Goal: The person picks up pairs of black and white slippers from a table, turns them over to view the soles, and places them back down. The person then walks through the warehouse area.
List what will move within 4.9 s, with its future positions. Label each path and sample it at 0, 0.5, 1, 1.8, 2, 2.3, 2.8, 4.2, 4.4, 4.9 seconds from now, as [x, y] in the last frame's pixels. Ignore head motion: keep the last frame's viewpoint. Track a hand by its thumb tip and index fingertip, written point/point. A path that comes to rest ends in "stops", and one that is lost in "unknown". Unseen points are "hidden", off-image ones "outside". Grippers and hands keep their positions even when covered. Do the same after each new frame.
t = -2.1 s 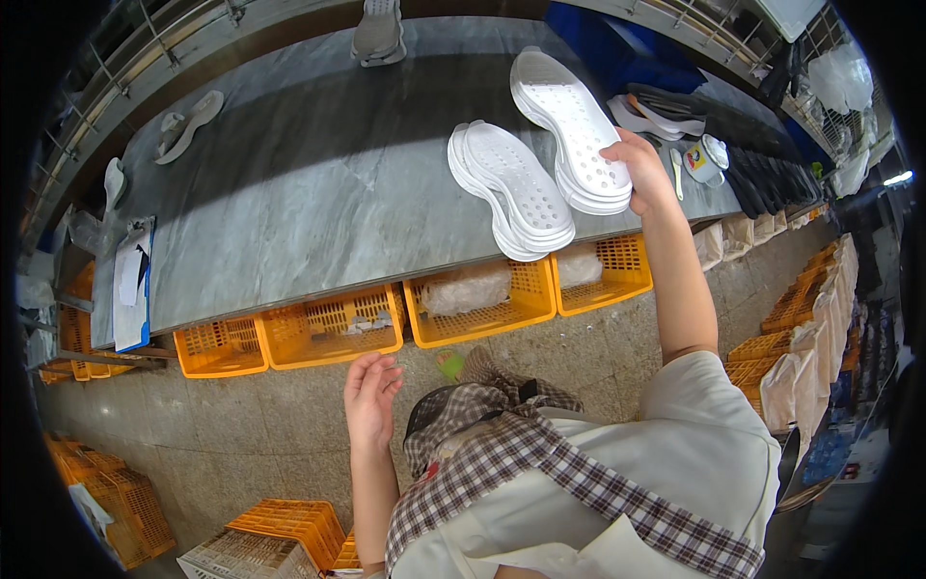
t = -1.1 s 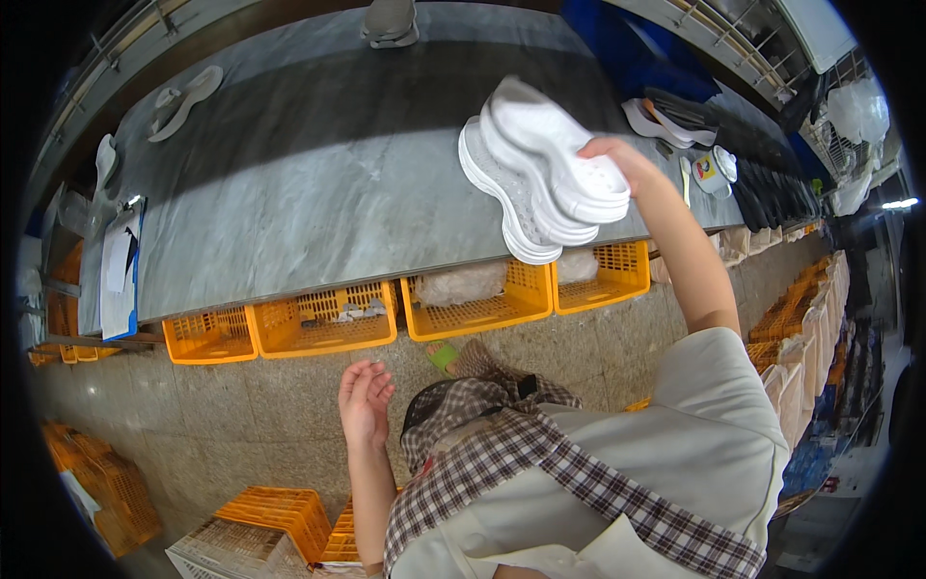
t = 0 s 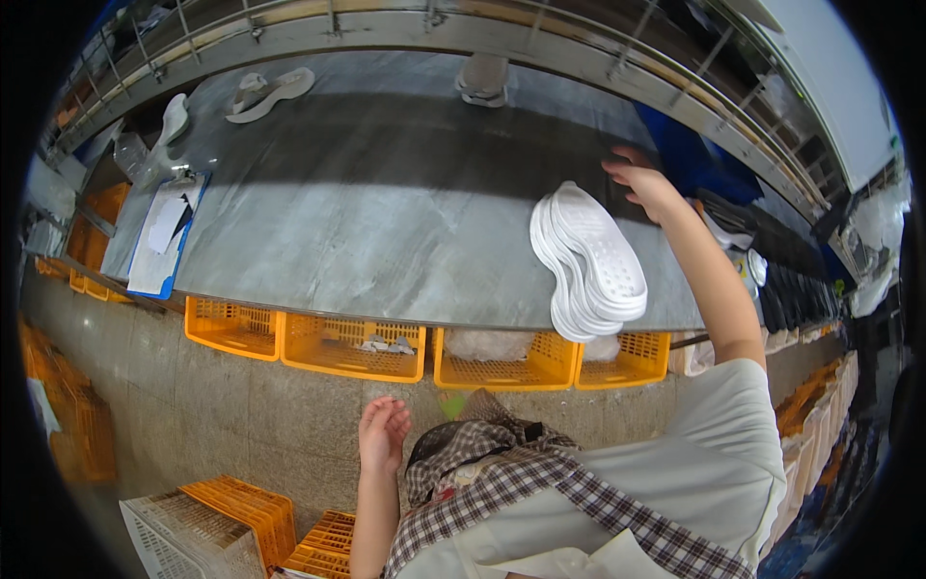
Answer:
stack of three white soles with grey treads: [483, 80] [483, 98] [455, 94] [164, 412] [173, 446] [225, 452] [279, 460] [221, 465] [221, 461] [234, 442]
left hand: [386, 402]/[388, 399] [353, 448]/[353, 445] [348, 418]/[349, 415] [196, 434]/[188, 405] [182, 451]/[187, 414] [202, 449]/[225, 410] [253, 444]/[277, 416] [232, 478]/[246, 437] [237, 475]/[247, 433] [271, 464]/[255, 437]
right hand: [602, 166]/[612, 157] [490, 89]/[493, 94] [456, 105]/[451, 106] [277, 480]/[260, 400] [251, 496]/[228, 417] [233, 456]/[233, 398] [269, 434]/[285, 411] [281, 454]/[255, 431] [277, 468]/[256, 431] [298, 496]/[273, 432]

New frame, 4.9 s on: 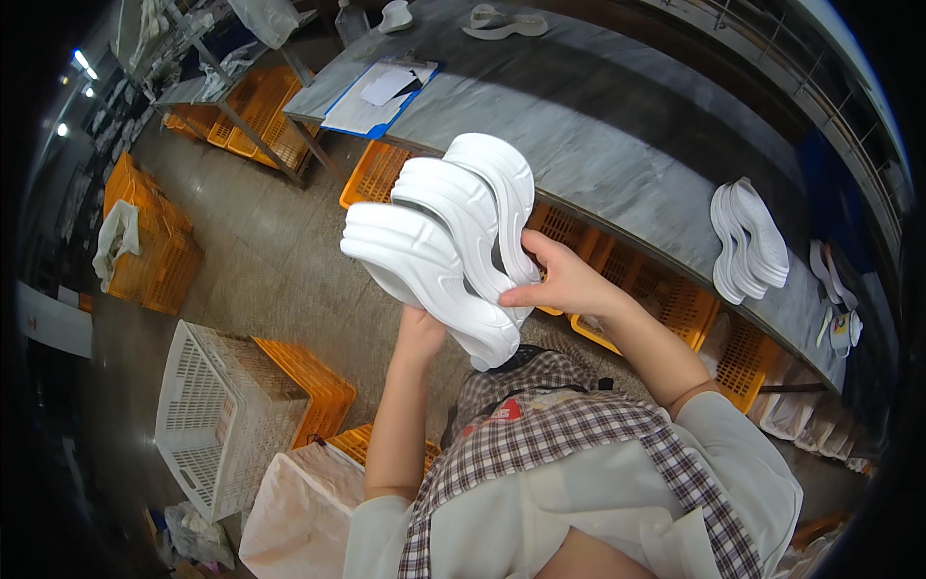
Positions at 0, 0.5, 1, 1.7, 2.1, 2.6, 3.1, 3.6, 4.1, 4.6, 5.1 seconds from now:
stack of three white soles with grey treads: [446, 243] [464, 246] [471, 264] [520, 242] [540, 242] [541, 242] [530, 253] [488, 277] [473, 271] [546, 214] [514, 256]
left hand: [451, 291]/[444, 263] [459, 311]/[447, 274] [450, 307]/[433, 269] [491, 324]/[457, 272] [505, 339]/[455, 267] [509, 342]/[463, 271] [496, 333]/[458, 274] [437, 270]/[457, 253] [440, 276]/[452, 253] [398, 289]/[451, 263] [476, 241]/[478, 227]
right hand: [503, 303]/[495, 246] [510, 310]/[505, 244] [510, 308]/[508, 231] [562, 261]/[527, 229] [585, 264]/[544, 229] [585, 265]/[545, 230] [564, 283]/[534, 246] [548, 270]/[535, 236] [569, 292]/[525, 262] [620, 233]/[556, 226] [584, 274]/[539, 258]

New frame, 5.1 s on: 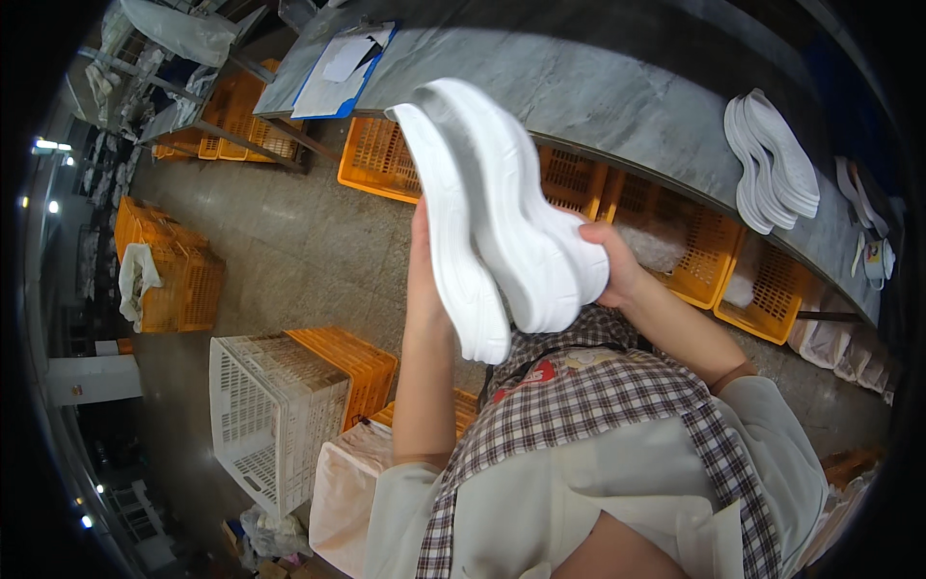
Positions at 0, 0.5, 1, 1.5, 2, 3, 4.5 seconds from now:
stack of three white soles with grey treads: [492, 224] [595, 176] [613, 177] [728, 168] [723, 140] [713, 126] [713, 126]
stack of white perforated soles: outside outside outside outside outside outside [438, 56]
stack of white perforated soles: outside outside outside outside outside outside [373, 31]
left hand: [452, 211]/[457, 191] [412, 199]/[469, 157] [587, 154]/[574, 130] [634, 192]/[635, 184] [478, 285]/[481, 281] [346, 268]/[348, 268] [344, 119]/[342, 97]
right hand: [582, 226]/[533, 211] [644, 195]/[591, 189] [660, 221]/[611, 207] [744, 214]/[714, 184] [731, 218]/[723, 194] outside [368, 248]/[377, 257]

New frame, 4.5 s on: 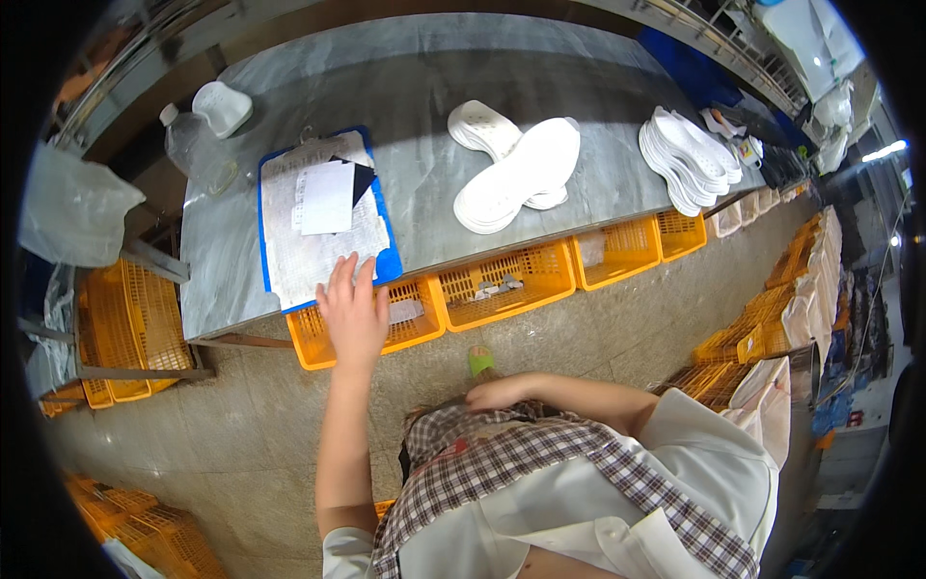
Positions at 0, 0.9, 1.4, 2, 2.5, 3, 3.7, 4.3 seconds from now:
stack of white perforated soles: [518, 174] [517, 181] [509, 203] [474, 218] [473, 225] [525, 173] [564, 181] [564, 181]
stack of white perforated soles: [499, 145] [499, 145] [499, 145] [499, 145] [499, 145] [499, 145] [527, 156] [516, 180]
red pen: hidden hidden [498, 248] [588, 175] [536, 123] [632, 205] hidden hidden
left hand: [382, 290]/[372, 260] [486, 248]/[445, 192] [476, 280]/[464, 236] [452, 298]/[427, 265] [454, 308]/[427, 275] [516, 255]/[485, 228] [521, 190]/[482, 183] [499, 226]/[474, 207]
right hand: [469, 411]/[473, 412] [532, 324]/[535, 326] [527, 263]/[526, 259] [606, 184]/[605, 184] [552, 127]/[553, 125] [631, 216]/[627, 210] [541, 335]/[532, 328] [568, 270]/[567, 274]

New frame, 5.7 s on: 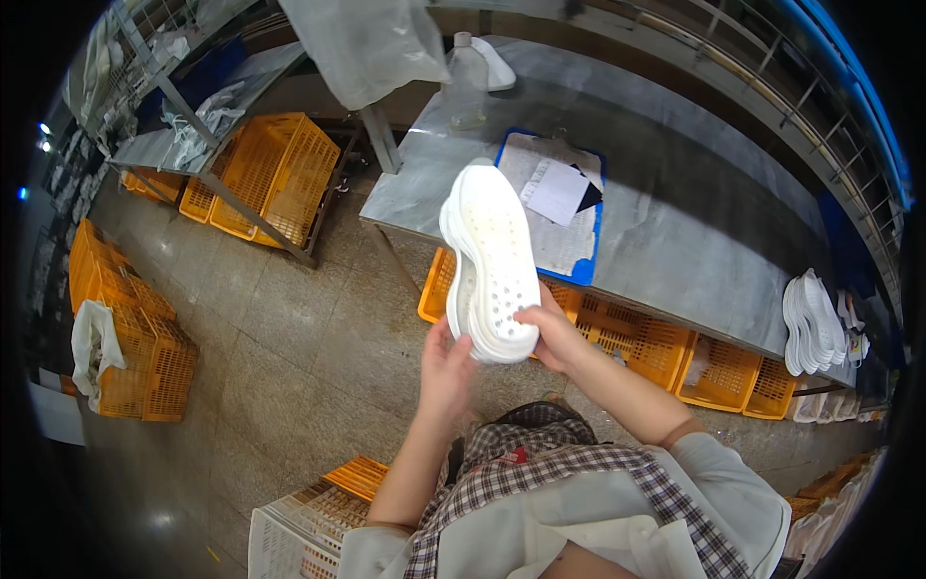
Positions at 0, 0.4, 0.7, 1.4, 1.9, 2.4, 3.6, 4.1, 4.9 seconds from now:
stack of white perforated soles: [496, 258] [437, 191] [440, 189] hidden hidden hidden hidden hidden hidden
stack of white perforated soles: [466, 278] [417, 222] [428, 220] hidden hidden hidden hidden hidden hidden
left hand: [469, 332]/[457, 310] [400, 366]/[397, 354] [385, 440]/[384, 436] [314, 439]/[320, 443] [226, 412]/[232, 414] [158, 322]/[162, 320] [125, 247]/[128, 247] [103, 223]/[105, 223] [86, 199]/[85, 198]
right hand: [520, 314]/[516, 277] [443, 210]/[462, 210] [471, 287]/[476, 281] [297, 372]/[307, 374] [231, 346]/[238, 341] [173, 309]/[175, 311] [128, 240]/[129, 244] [106, 218]/[102, 221] [91, 198]/[86, 199]

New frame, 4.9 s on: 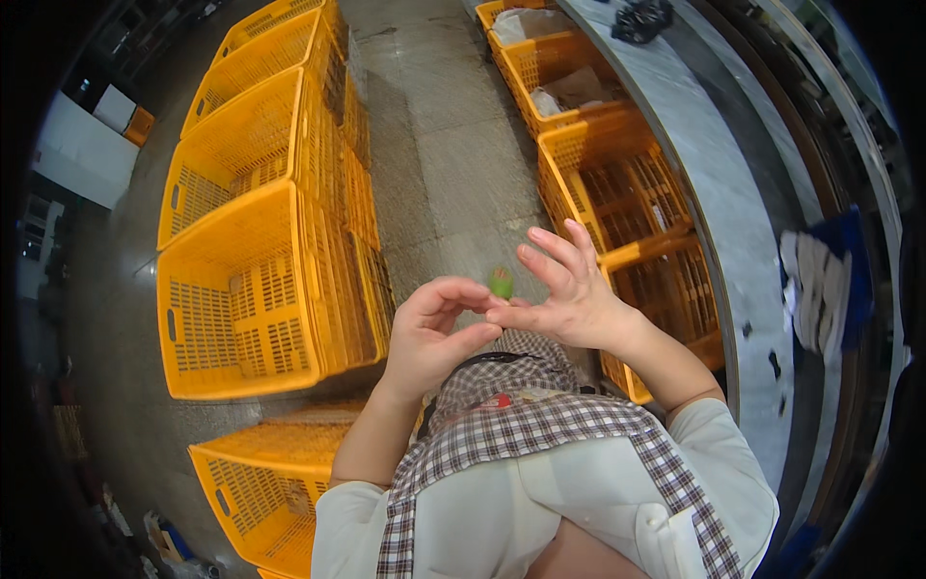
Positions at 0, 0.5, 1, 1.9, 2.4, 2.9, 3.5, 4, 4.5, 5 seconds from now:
left hand: [495, 332]/[484, 287] [421, 19]/[418, 8] outside outside outside outside outside outside stops
right hand: [518, 305]/[487, 311] [443, 34]/[416, 2] outside outside outside outside outside outside stops

